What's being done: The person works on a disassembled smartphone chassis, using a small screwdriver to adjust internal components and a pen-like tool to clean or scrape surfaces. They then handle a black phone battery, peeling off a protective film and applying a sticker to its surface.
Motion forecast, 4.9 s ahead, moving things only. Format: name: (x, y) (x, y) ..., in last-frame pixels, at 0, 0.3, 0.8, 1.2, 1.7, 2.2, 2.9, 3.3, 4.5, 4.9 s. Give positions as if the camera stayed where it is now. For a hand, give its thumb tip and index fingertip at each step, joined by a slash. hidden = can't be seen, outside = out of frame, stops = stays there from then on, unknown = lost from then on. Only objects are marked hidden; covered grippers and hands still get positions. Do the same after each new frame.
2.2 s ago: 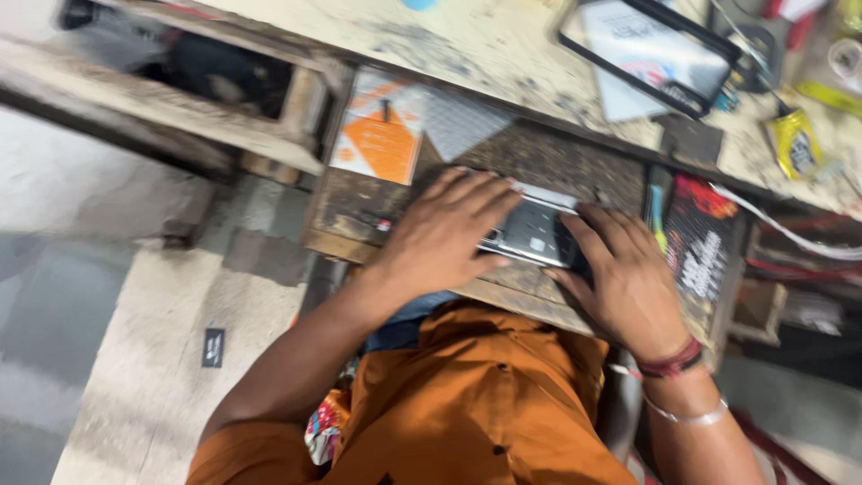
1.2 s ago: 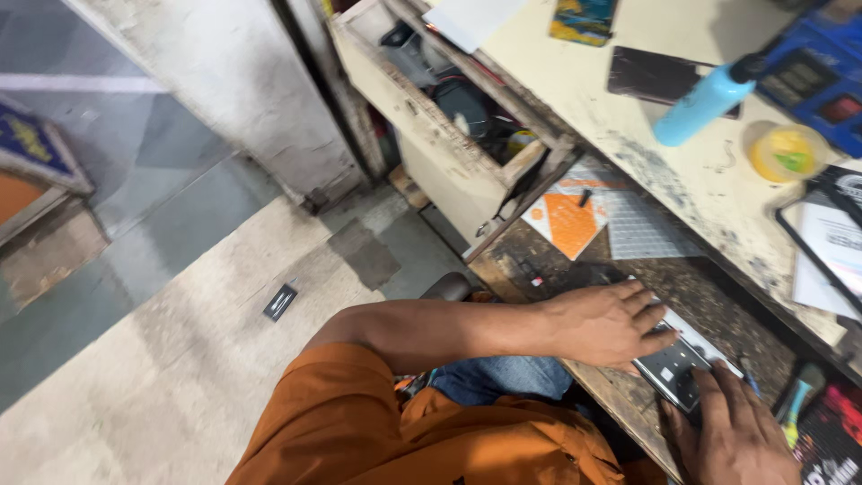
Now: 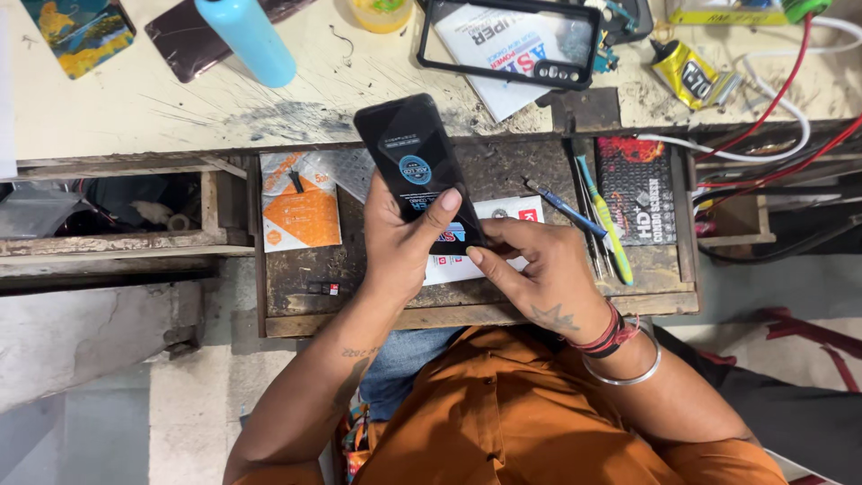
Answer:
black smartphone with printed screen film: (420, 172) (435, 184) (438, 187) (421, 191) (419, 199) (426, 202) (425, 199) (426, 200) (434, 201) (434, 203)
left hand: (453, 196)/(426, 156) (467, 204)/(434, 161) (468, 212)/(433, 170) (446, 209)/(417, 164) (454, 219)/(416, 155) (470, 218)/(424, 154) (467, 215)/(421, 158) (466, 212)/(426, 163) (475, 215)/(433, 164) (474, 215)/(433, 163)
right hand: (475, 257)/(478, 233) (492, 218)/(499, 217) (500, 225)/(502, 225) (589, 206)/(597, 173) (487, 275)/(484, 260) (480, 275)/(480, 266) (481, 273)/(479, 258) stops

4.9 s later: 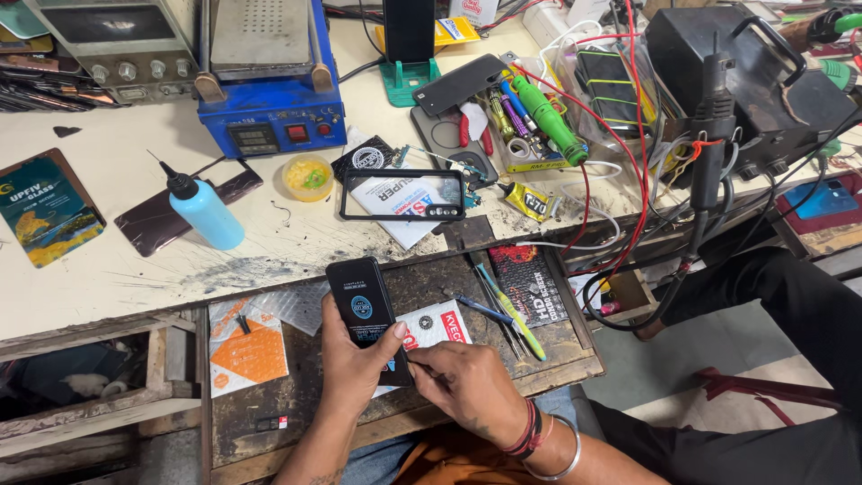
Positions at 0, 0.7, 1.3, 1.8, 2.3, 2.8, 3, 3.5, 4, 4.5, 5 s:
right hand: (414, 373)/(414, 359) (413, 365)/(413, 357) (414, 364)/(413, 353) (418, 365)/(415, 350) (413, 365)/(411, 348) (411, 364)/(409, 350) (410, 363)/(408, 350) (408, 360)/(407, 348) (409, 357)/(408, 346) (414, 355)/(414, 347) (416, 334)/(415, 322)

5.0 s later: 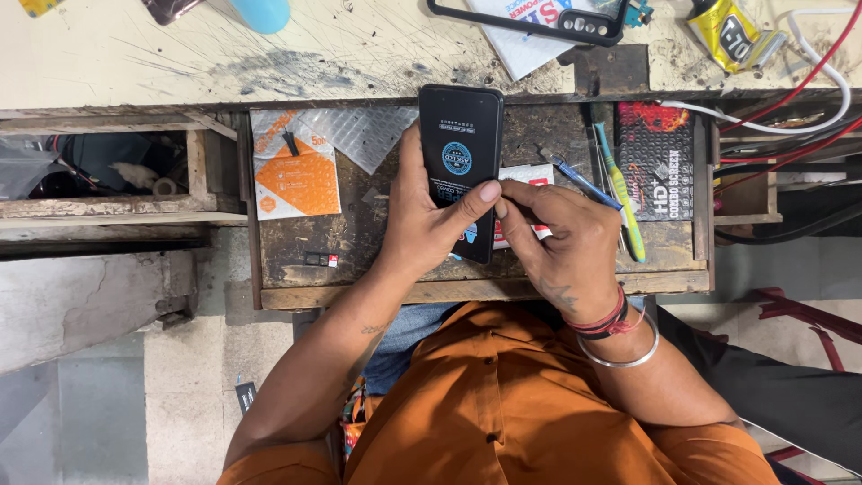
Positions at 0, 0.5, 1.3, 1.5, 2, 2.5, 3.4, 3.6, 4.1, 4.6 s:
black smartphone with printed screen film: (458, 171) (465, 175) (489, 187) (495, 189) (514, 190) (511, 185) (502, 213) (505, 215) (507, 204) (502, 208)
left hand: (493, 185)/(446, 114) (499, 190)/(452, 116) (520, 221)/(479, 127) (523, 223)/(481, 127) (535, 230)/(500, 131) (522, 231)/(515, 121) (493, 259)/(532, 167) (493, 258)/(541, 166) (493, 247)/(538, 168) (490, 255)/(535, 179)
right hand: (501, 202)/(503, 187) (506, 189)/(512, 162) (544, 151)/(551, 118) (551, 152)/(554, 129) (580, 169)/(583, 142) (587, 174)/(580, 161) (575, 213)/(559, 161) (576, 210)/(560, 174) (583, 197)/(569, 175) (577, 196)/(562, 190)

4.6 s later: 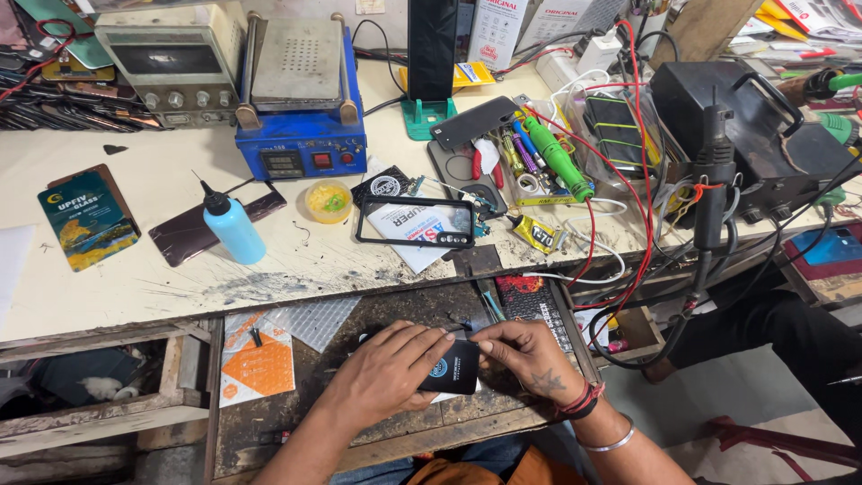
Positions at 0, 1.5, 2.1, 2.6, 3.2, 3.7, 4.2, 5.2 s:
black smartphone with printed screen film: (428, 364) (429, 369) (427, 365) (428, 363) (431, 357) (408, 365) (405, 375) (408, 379)
left hand: (426, 407)/(445, 336) (429, 408)/(455, 347) (422, 406)/(452, 342) (421, 404)/(449, 341) (422, 406)/(365, 362) (445, 406)/(388, 361) (442, 422)/(377, 365) (454, 453)/(369, 371)
right hand: (482, 345)/(472, 343) (461, 348)/(463, 343) (454, 345)/(461, 337) (463, 363)/(456, 355) (476, 380)/(470, 371) (455, 432)/(445, 394) (458, 423)/(438, 405) (452, 430)/(443, 410)

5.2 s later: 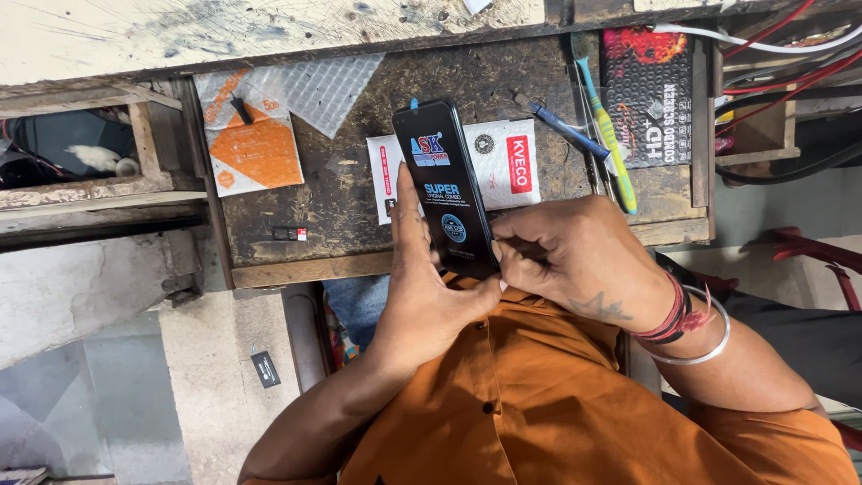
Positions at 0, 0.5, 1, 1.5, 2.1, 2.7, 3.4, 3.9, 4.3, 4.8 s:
black smartphone with printed screen film: (446, 187) (456, 192) (459, 195) (468, 199) stops
left hand: (497, 278)/(395, 170) (506, 281)/(407, 166) (505, 287)/(410, 168) (504, 289)/(420, 164) (501, 289)/(419, 163) (500, 286)/(423, 159) (498, 284)/(417, 159) (499, 285)/(420, 161) (495, 285)/(421, 160) (486, 287)/(416, 153)
right hand: (498, 258)/(490, 232) (500, 230)/(494, 206) (501, 211)/(503, 163) (513, 192)/(506, 98) (521, 185)/(498, 107) (515, 173)/(500, 105) (518, 158)/(494, 108) (522, 142)/(500, 109) (522, 130)/(503, 111) (523, 132)/(505, 115)

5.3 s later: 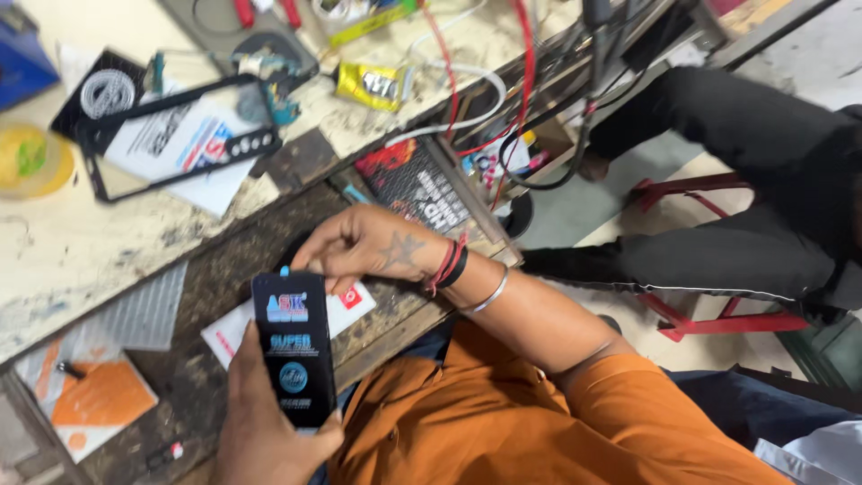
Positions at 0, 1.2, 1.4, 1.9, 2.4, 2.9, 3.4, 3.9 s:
black smartphone with printed screen film: (295, 349) (304, 339) (302, 342) (307, 345) (304, 348) (305, 339) (303, 333) (304, 324)
left hand: (339, 412)/(245, 318) (316, 436)/(251, 310) (314, 431)/(255, 311) (314, 424)/(260, 311) (310, 421)/(265, 307) (308, 409)/(265, 302) (300, 411)/(256, 305) (311, 392)/(254, 301)
right hand: (322, 267)/(295, 267) (332, 278)/(298, 264) (331, 285)/(287, 264) (336, 287)/(295, 272) (329, 279)/(299, 274) (331, 279)/(298, 273) (331, 279)/(296, 273) (330, 256)/(298, 250)

